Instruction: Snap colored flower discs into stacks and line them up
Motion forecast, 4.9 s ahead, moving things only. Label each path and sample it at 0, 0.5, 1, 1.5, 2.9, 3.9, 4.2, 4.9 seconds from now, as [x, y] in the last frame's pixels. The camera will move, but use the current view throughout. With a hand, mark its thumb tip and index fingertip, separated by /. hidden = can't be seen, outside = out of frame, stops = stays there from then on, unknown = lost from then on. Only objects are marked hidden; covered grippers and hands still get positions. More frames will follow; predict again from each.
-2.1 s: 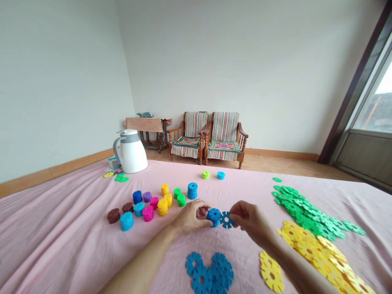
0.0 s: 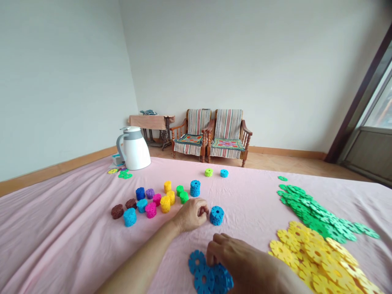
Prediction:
blue flower disc: [219, 274] [219, 271] [215, 274] [218, 210] [217, 211] hidden hidden hidden
blue flower disc: hidden hidden hidden [221, 275] [219, 271] [217, 209] [217, 209] hidden
blue flower disc: hidden hidden hidden hidden hidden [227, 268] [227, 266] [225, 208]
right hand: outside/[211, 268] [225, 290]/[211, 268] outside/[209, 268] [220, 214]/[220, 206] [233, 284]/[212, 259] [227, 229]/[225, 223] [241, 287]/[221, 258] [226, 205]/[226, 205]

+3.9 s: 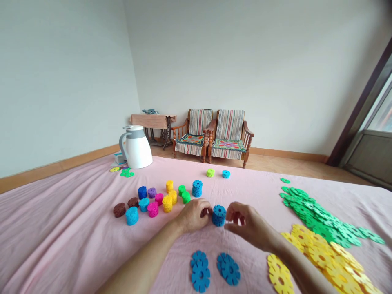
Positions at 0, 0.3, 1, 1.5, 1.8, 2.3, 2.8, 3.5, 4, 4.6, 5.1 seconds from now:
blue flower disc: [230, 270] [230, 268] [227, 209] [221, 209] [220, 210] [219, 209] [219, 209] hidden hidden hidden hidden
blue flower disc: [224, 264] [224, 264] [224, 264] [224, 264] [224, 264] [226, 265] [222, 233] [220, 209] [219, 208] [219, 208] hidden
blue flower disc: [201, 277] [201, 277] [201, 277] [201, 277] [201, 277] [201, 277] [201, 277] [201, 277] [200, 278] [212, 226] [222, 208]
right hand: [230, 230]/[228, 225] [245, 290]/[224, 259] [229, 206]/[229, 207] [225, 208]/[225, 206] [227, 209]/[226, 208] [239, 273]/[227, 254] [229, 233]/[229, 230] [226, 207]/[231, 210] [216, 278]/[202, 262] [217, 226]/[217, 226] [227, 204]/[229, 207]

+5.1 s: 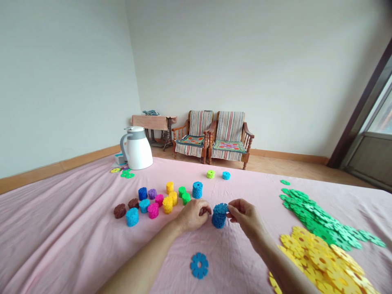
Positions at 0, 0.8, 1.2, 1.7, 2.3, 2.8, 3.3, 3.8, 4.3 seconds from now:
blue flower disc: [199, 265] [199, 265] [199, 264] [207, 230] [219, 201] [220, 208] stops
left hand: [204, 214]/[212, 216] [203, 225]/[206, 224] [201, 287]/[207, 262] [205, 241]/[213, 230] [219, 208]/[225, 200] [219, 214]/[226, 203] [213, 220]/[214, 215] [221, 220]/[222, 205] [221, 219]/[221, 208]
right hand: [227, 205]/[229, 208] [233, 211]/[232, 213] [234, 212]/[231, 214] [233, 213]/[230, 214] [234, 213]/[230, 214] [234, 214]/[230, 213] [232, 220]/[223, 208] [230, 222]/[223, 202] [230, 222]/[222, 204]

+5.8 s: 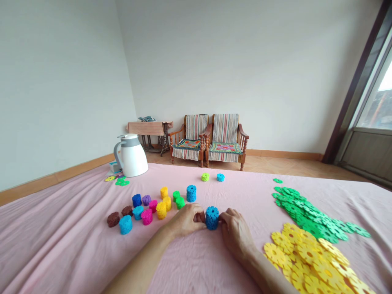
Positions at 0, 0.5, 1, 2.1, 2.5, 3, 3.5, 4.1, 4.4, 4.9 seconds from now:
blue flower disc: [212, 212] [212, 212] [212, 212] [208, 211] [202, 206] [196, 200] [193, 199] stops
stack of blue flower discs: [212, 218] [212, 219] [211, 218] [208, 216] [202, 211] [196, 206] [193, 205] stops
left hand: [208, 226]/[204, 226] [208, 227]/[204, 226] [200, 226]/[200, 226] [196, 246]/[210, 240] [195, 246]/[209, 241] [195, 246]/[210, 240] [196, 245]/[211, 240] [197, 245]/[209, 239] [208, 242]/[214, 239] outside
right hand: [226, 222]/[219, 226] [225, 224]/[218, 227] [223, 229]/[219, 224] [230, 229]/[213, 229] [222, 223]/[207, 224] [215, 220]/[198, 217] [212, 218]/[197, 216] [233, 223]/[222, 216] [280, 224]/[275, 222] [346, 212]/[328, 216]

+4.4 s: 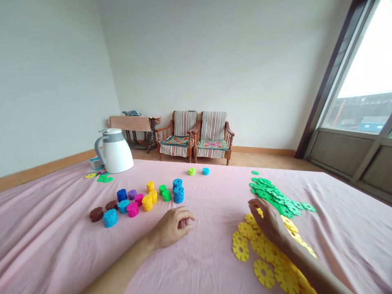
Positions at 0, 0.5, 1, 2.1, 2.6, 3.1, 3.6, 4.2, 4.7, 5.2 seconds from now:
pile of yellow flower discs: [273, 252] [273, 252] [270, 241] [244, 233] [240, 234] [238, 236] [231, 238] [231, 237] [224, 245] [224, 245]
yellow flower disc: hidden hidden hidden hidden hidden hidden hidden [218, 201] [218, 201] [218, 216]
left hand: [190, 227]/[196, 224] outside/[290, 276] outside/[330, 286] [237, 254]/[239, 242] [238, 258]/[241, 240] [232, 248]/[239, 240] [229, 248]/[219, 209] [232, 258]/[224, 213] [214, 203]/[221, 198] [218, 222]/[227, 217]
right hand: [251, 207]/[248, 207] [298, 194]/[287, 199] [317, 203]/[304, 207] [268, 222]/[266, 222] [264, 212]/[257, 211] [263, 205]/[258, 203] [228, 217]/[223, 207] [234, 208]/[226, 204] [240, 202]/[235, 210] [238, 204]/[236, 215]

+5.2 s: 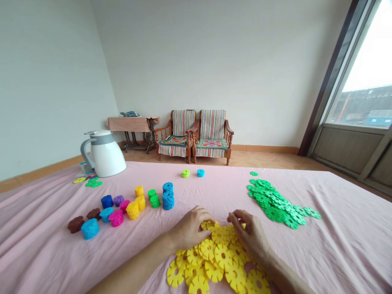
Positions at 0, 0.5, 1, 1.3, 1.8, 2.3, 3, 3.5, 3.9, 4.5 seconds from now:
yellow flower disc: [209, 225] [208, 237] [200, 212] [201, 213] [201, 213] [201, 214] [201, 214] [201, 213] [201, 214] [198, 210]
yellow flower disc: [244, 225] [244, 225] [244, 225] [244, 225] [242, 219] [202, 209] [201, 213] [201, 211] [209, 205] [198, 208]
left hand: [209, 233]/[218, 227] [217, 258]/[220, 232] [200, 219]/[202, 209] [200, 220]/[202, 211] [201, 220]/[201, 211] [202, 222]/[201, 211] [201, 221]/[201, 211] [201, 217]/[203, 210] [202, 218]/[203, 204] [200, 209]/[199, 207]
right hand: [230, 213]/[229, 225] [229, 215]/[228, 228] [239, 220]/[231, 215] [255, 229]/[241, 217] [243, 217]/[242, 219] [209, 206]/[208, 207] [212, 210]/[208, 211] [209, 212]/[206, 212] [215, 207]/[213, 205] [206, 213]/[203, 213]

